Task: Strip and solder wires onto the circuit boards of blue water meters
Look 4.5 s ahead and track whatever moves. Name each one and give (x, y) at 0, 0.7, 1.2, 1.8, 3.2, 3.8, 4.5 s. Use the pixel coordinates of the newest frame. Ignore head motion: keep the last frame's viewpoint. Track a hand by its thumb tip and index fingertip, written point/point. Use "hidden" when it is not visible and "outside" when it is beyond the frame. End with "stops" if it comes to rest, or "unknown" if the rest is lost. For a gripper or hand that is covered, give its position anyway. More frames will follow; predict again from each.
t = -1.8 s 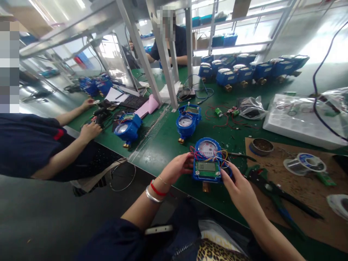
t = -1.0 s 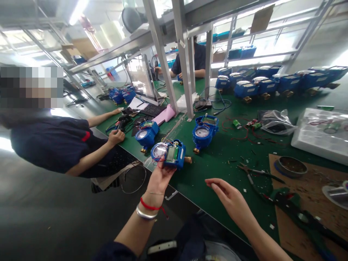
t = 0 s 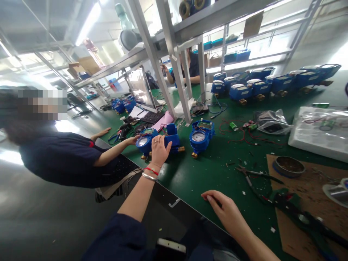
blue water meter with open circuit board: (201, 136) (201, 136) (201, 136) (201, 136) (218, 178) (221, 178) (220, 177)
left hand: (172, 143)/(166, 136) (170, 151)/(162, 141) (169, 152)/(164, 142) (168, 153)/(163, 146) (221, 199)/(221, 172) (229, 193)/(227, 192) (223, 191)/(227, 192)
right hand: (207, 195)/(202, 197) (208, 196)/(202, 199) (209, 197)/(203, 199) (209, 197)/(203, 199) (240, 186)/(238, 168) (242, 188)/(242, 169) (240, 190)/(243, 171)

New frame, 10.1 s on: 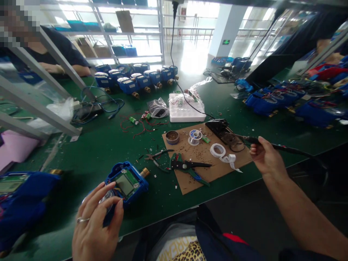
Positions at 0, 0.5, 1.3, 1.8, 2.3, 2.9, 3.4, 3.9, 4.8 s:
black soldering iron: (262, 144) (255, 145) (259, 143) (231, 153) (183, 172) (172, 189) (168, 202) (171, 198) (174, 179)
left hand: (123, 202)/(121, 200) (123, 203)/(121, 200) (124, 203)/(122, 199) (120, 203)/(121, 203) (117, 206)/(118, 206) (117, 206)/(118, 205) (117, 206)/(119, 205) (113, 209)/(113, 208) (109, 210)/(110, 209)
right hand: (259, 139)/(257, 142) (245, 140)/(247, 140) (252, 138)/(250, 140) unknown

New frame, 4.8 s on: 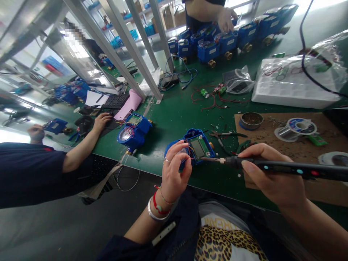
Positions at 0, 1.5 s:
black soldering iron: (269, 166) (261, 139)
right hand: (240, 162)/(241, 160) (229, 142)/(232, 146)

